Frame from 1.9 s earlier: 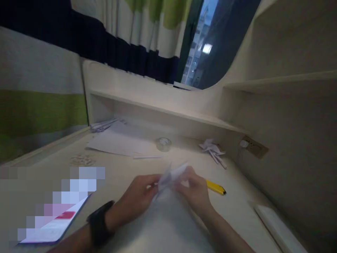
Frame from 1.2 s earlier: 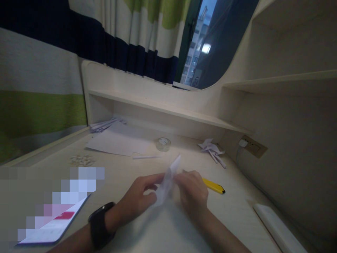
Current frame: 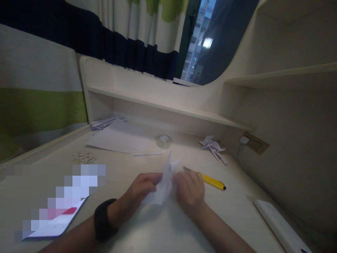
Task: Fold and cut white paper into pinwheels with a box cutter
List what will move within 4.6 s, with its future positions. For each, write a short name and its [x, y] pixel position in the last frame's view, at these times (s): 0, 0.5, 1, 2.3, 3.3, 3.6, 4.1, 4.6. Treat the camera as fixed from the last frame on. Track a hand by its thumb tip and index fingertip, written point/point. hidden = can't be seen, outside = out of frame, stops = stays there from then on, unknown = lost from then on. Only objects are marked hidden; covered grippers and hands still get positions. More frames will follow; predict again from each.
white paper pinwheel: [166, 183] [165, 187] [164, 187] [166, 186] [160, 187] [162, 190] [161, 183] [159, 179]
left hand: [159, 187]/[170, 187] [164, 180]/[167, 185] [162, 188]/[166, 187] [164, 185]/[162, 194] [161, 184]/[165, 187] [158, 180]/[160, 183] [157, 178]/[159, 182] [163, 176]/[167, 177]
right hand: [176, 179]/[173, 180] [176, 179]/[173, 181] [174, 181]/[171, 182] [175, 180]/[173, 183] [171, 185]/[169, 182] [158, 201]/[160, 187] [163, 187]/[167, 191] [171, 176]/[173, 167]

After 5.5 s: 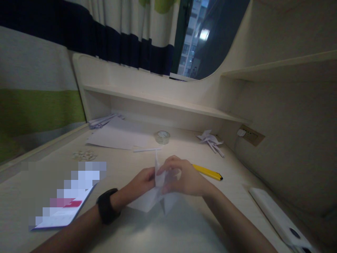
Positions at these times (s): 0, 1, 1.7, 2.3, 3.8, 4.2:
white paper pinwheel: [160, 186] [160, 174] [156, 178] [158, 177] [157, 174] [158, 174]
left hand: [165, 179]/[169, 179] [159, 177]/[161, 176] [164, 181]/[165, 174] [163, 175]/[167, 173] [162, 175]/[163, 173] unknown
right hand: [161, 192]/[158, 175] [170, 169]/[170, 164] [159, 192]/[158, 175] [162, 185]/[164, 168] [170, 174]/[169, 174] [169, 176]/[169, 177]

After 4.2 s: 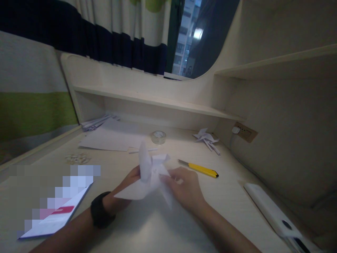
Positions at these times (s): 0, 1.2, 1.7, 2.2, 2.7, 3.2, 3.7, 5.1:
white paper pinwheel: [153, 174] [155, 188] [156, 184] [158, 181] [157, 182] [158, 181] [157, 180] [150, 170]
right hand: [164, 176]/[164, 177] [160, 188]/[163, 187] [164, 178]/[164, 181] [167, 177]/[163, 178] [164, 174]/[161, 177] [163, 173]/[164, 177] [164, 187]/[169, 162] [153, 182]/[154, 175]

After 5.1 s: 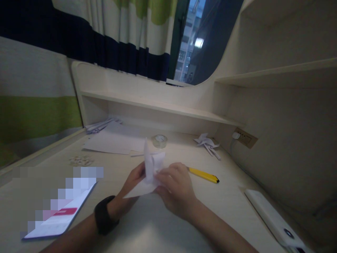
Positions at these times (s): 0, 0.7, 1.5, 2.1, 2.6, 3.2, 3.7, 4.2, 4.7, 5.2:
white paper pinwheel: [153, 173] [153, 175] [155, 180] [155, 183] [154, 186] [191, 155] [192, 155] [189, 155] [182, 166] [176, 178]
rolled white paper stick: [141, 155] [141, 155] [141, 155] [141, 155] [141, 155] [141, 155] [150, 169] [160, 184] [160, 186] [164, 192]
left hand: [158, 172]/[159, 169] [154, 171]/[150, 181] [157, 184]/[158, 188] unknown
right hand: [155, 186]/[156, 178] [171, 174]/[167, 172] [168, 188]/[166, 178] [167, 182]/[162, 181] [167, 181]/[161, 183] [188, 160]/[188, 157] [189, 162]/[188, 157] [190, 160]/[189, 159] [184, 167]/[183, 167] [183, 172]/[180, 172]

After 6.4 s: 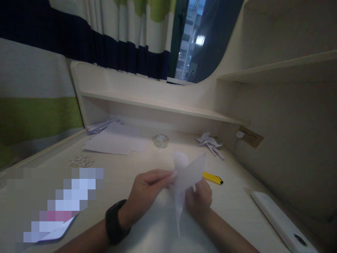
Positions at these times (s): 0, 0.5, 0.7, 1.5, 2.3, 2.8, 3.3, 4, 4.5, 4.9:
white paper pinwheel: [183, 179] [182, 179] [180, 182] [174, 189] [166, 185] [160, 178] [164, 161] [163, 154] [162, 150] [161, 148]
rolled white paper stick: [158, 195] [159, 196] [160, 196] [168, 215] [169, 230] hidden hidden [161, 180] [158, 180] [156, 180]
left hand: [172, 179]/[176, 175] [173, 180]/[176, 177] [173, 180]/[175, 178] [170, 185]/[171, 186] [170, 181]/[171, 182] unknown
right hand: [189, 180]/[184, 180] [187, 182]/[183, 179] [186, 182]/[181, 181] [183, 189]/[179, 186] [179, 187]/[174, 182] [169, 178]/[169, 177] [171, 161]/[172, 164] [171, 167]/[171, 165] [160, 176]/[160, 180] [184, 156]/[183, 155]

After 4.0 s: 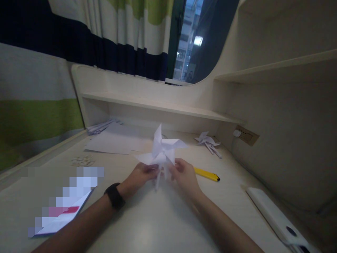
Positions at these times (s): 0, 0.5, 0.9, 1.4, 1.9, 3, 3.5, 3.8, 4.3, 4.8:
right hand: [169, 165]/[169, 163] [158, 173]/[158, 178] [181, 154]/[181, 153] [174, 160]/[175, 166] [186, 156]/[187, 152] [181, 160]/[177, 152] [163, 175]/[157, 164] [180, 160]/[177, 150] [171, 169]/[166, 160] [175, 161]/[169, 168]

